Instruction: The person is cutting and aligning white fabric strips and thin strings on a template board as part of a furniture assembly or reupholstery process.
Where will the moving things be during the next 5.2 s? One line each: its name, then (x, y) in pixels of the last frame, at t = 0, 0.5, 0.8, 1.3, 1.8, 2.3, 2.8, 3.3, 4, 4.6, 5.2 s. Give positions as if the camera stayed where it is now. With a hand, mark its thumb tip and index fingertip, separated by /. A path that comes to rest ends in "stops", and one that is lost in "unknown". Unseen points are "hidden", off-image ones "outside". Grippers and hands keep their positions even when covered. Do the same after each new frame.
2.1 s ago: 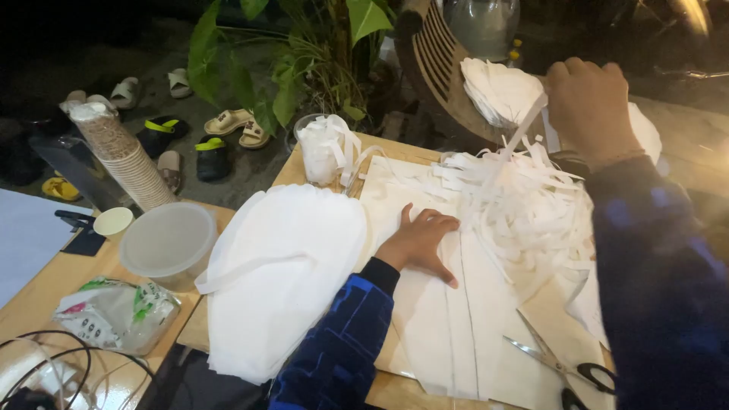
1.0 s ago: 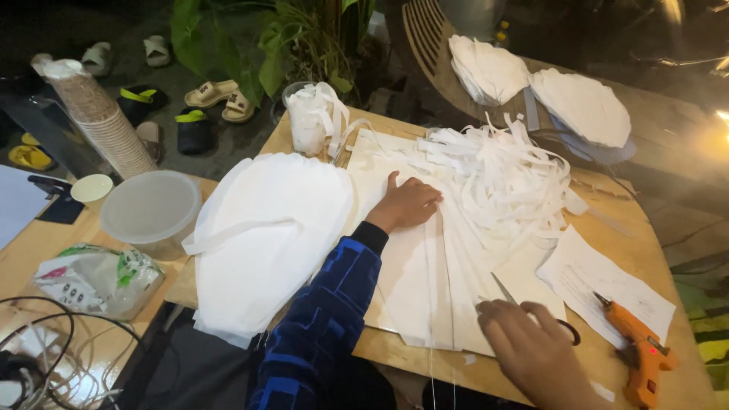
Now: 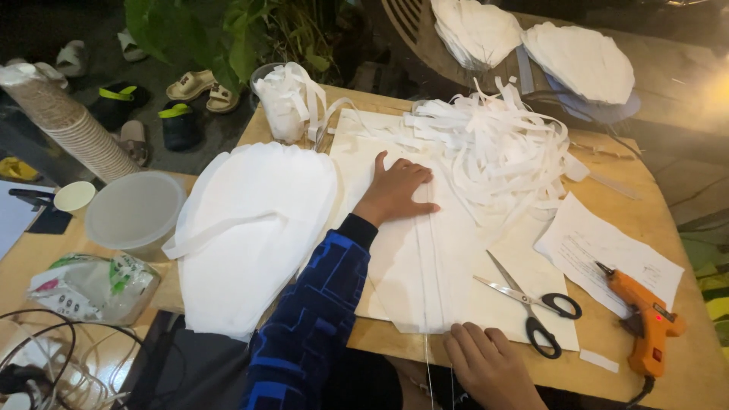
black-handled scissors: (527, 300) (527, 300) (527, 300) (527, 300) (527, 300) (527, 300) (527, 300) (527, 300) (531, 302) (543, 302) (533, 339)
left hand: (439, 209)/(428, 185) (440, 208)/(428, 183) (439, 209)/(429, 182) (441, 207)/(430, 180) (416, 183)/(434, 180) (417, 183)/(432, 182) (414, 183)/(432, 186) (448, 205)/(440, 177) (463, 346)/(455, 329) (453, 319)/(448, 318) (452, 323)/(448, 317)
right hand: (456, 336)/(455, 338) (453, 332)/(454, 338) (453, 331)/(454, 339) (463, 345)/(458, 329) (462, 211)/(438, 196) (461, 267)/(437, 240) (456, 337)/(439, 294) (466, 350)/(455, 339) (539, 332)/(546, 296) (566, 328)/(562, 298) (541, 366)/(538, 335)

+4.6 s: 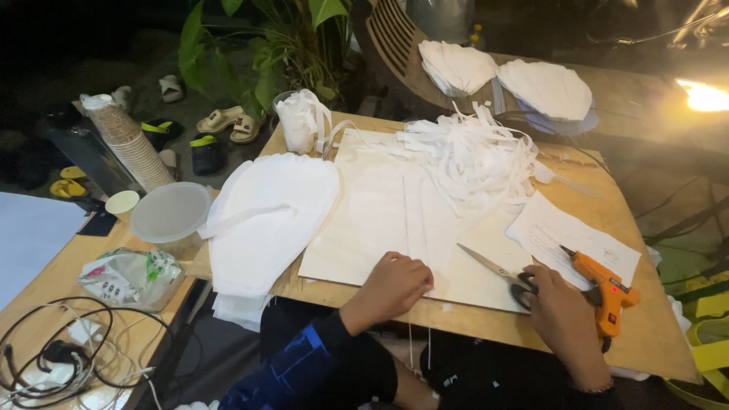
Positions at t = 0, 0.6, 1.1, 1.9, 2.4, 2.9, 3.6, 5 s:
black-handled scissors: (510, 277) (500, 304) (503, 307) (458, 300) (453, 300) (450, 304) (535, 315) (515, 272)
left hand: (431, 287)/(427, 288) (429, 289)/(427, 287) (428, 293)/(428, 294) (430, 290)/(425, 290) (432, 291)/(427, 291) (428, 287)/(424, 287) (426, 299)/(422, 296) (408, 259)/(410, 255)
right hand: (531, 299)/(527, 274) (508, 328)/(506, 304) (513, 330)/(510, 306) (480, 323)/(465, 297) (477, 320)/(460, 298) (476, 318)/(460, 302) (547, 343)/(541, 316) (433, 245)/(424, 226)

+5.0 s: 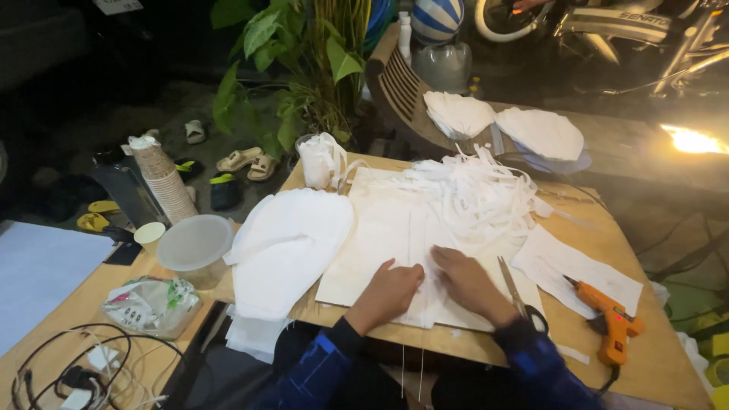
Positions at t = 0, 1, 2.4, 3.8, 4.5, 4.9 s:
left hand: (419, 285)/(421, 281) (386, 261)/(385, 265) (439, 345)/(441, 345) (243, 259)/(239, 249) (295, 327)/(295, 328) (295, 333)/(294, 337)
right hand: (442, 272)/(433, 255) (404, 231)/(393, 217) (463, 337)/(463, 335) (500, 307)/(500, 297) (501, 355)/(499, 336) (508, 357)/(507, 343)

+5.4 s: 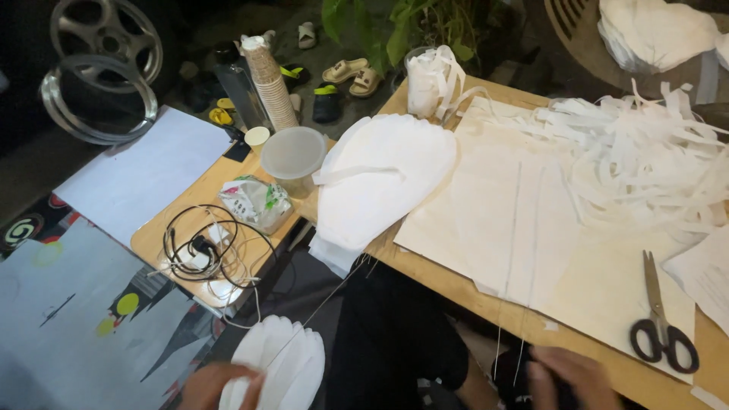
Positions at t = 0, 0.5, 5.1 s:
thin metal wire: (312, 315) (338, 361) (573, 275)
left hand: (282, 333)/(281, 336) (268, 365)/(263, 365) (576, 265)/(577, 259)
right hand: (535, 366)/(529, 354) (323, 364)/(320, 360) unknown

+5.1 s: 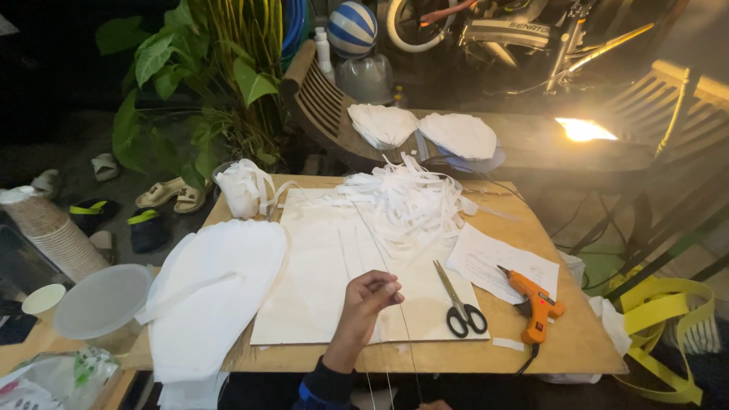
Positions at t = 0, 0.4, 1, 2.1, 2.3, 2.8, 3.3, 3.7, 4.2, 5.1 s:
thin metal wire: (398, 294) (399, 299) (395, 299) (387, 289) (383, 283) (378, 278) (384, 279) (375, 288) (361, 290) (356, 289)
left hand: (396, 286)/(395, 281) (397, 289)/(395, 289) (392, 288)/(389, 285) (378, 271)/(376, 268) (373, 262)/(371, 260) (368, 258)/(368, 255) (389, 305)/(391, 295) (379, 305)/(380, 299) (365, 301)/(364, 297) (355, 292)/(353, 289)

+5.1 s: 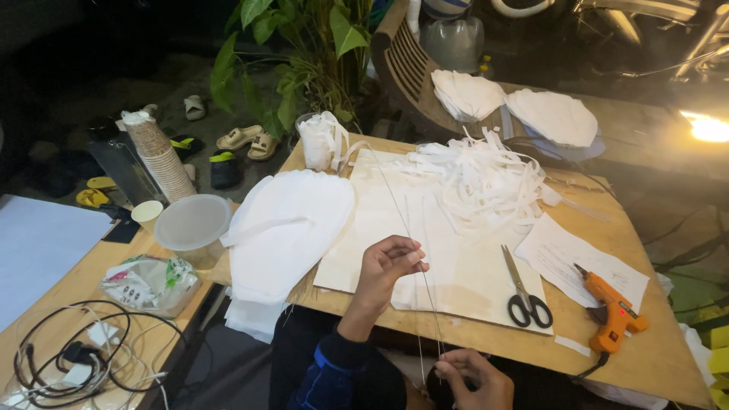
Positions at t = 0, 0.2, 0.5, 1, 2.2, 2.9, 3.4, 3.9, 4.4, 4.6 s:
thin metal wire: (418, 253) (418, 251) (416, 250) (426, 236) (434, 231) (436, 239) (443, 245) (439, 242) (417, 236) (416, 240)
left hand: (419, 255)/(417, 251) (417, 252)/(415, 249) (415, 250)/(413, 247) (431, 244)/(429, 241) (440, 249)/(441, 244) (434, 229)/(433, 227) (442, 224)/(438, 222) (437, 219)/(436, 216) (401, 205)/(398, 199) (403, 215)/(400, 212)
right hand: (439, 359)/(440, 361) (442, 358)/(444, 359) (440, 361)/(440, 357) (443, 356)/(441, 352) (444, 348)/(445, 337) (442, 362)/(445, 354) (450, 365)/(449, 360) (448, 365)/(448, 361) (444, 351)/(445, 350) (440, 334)/(443, 327)

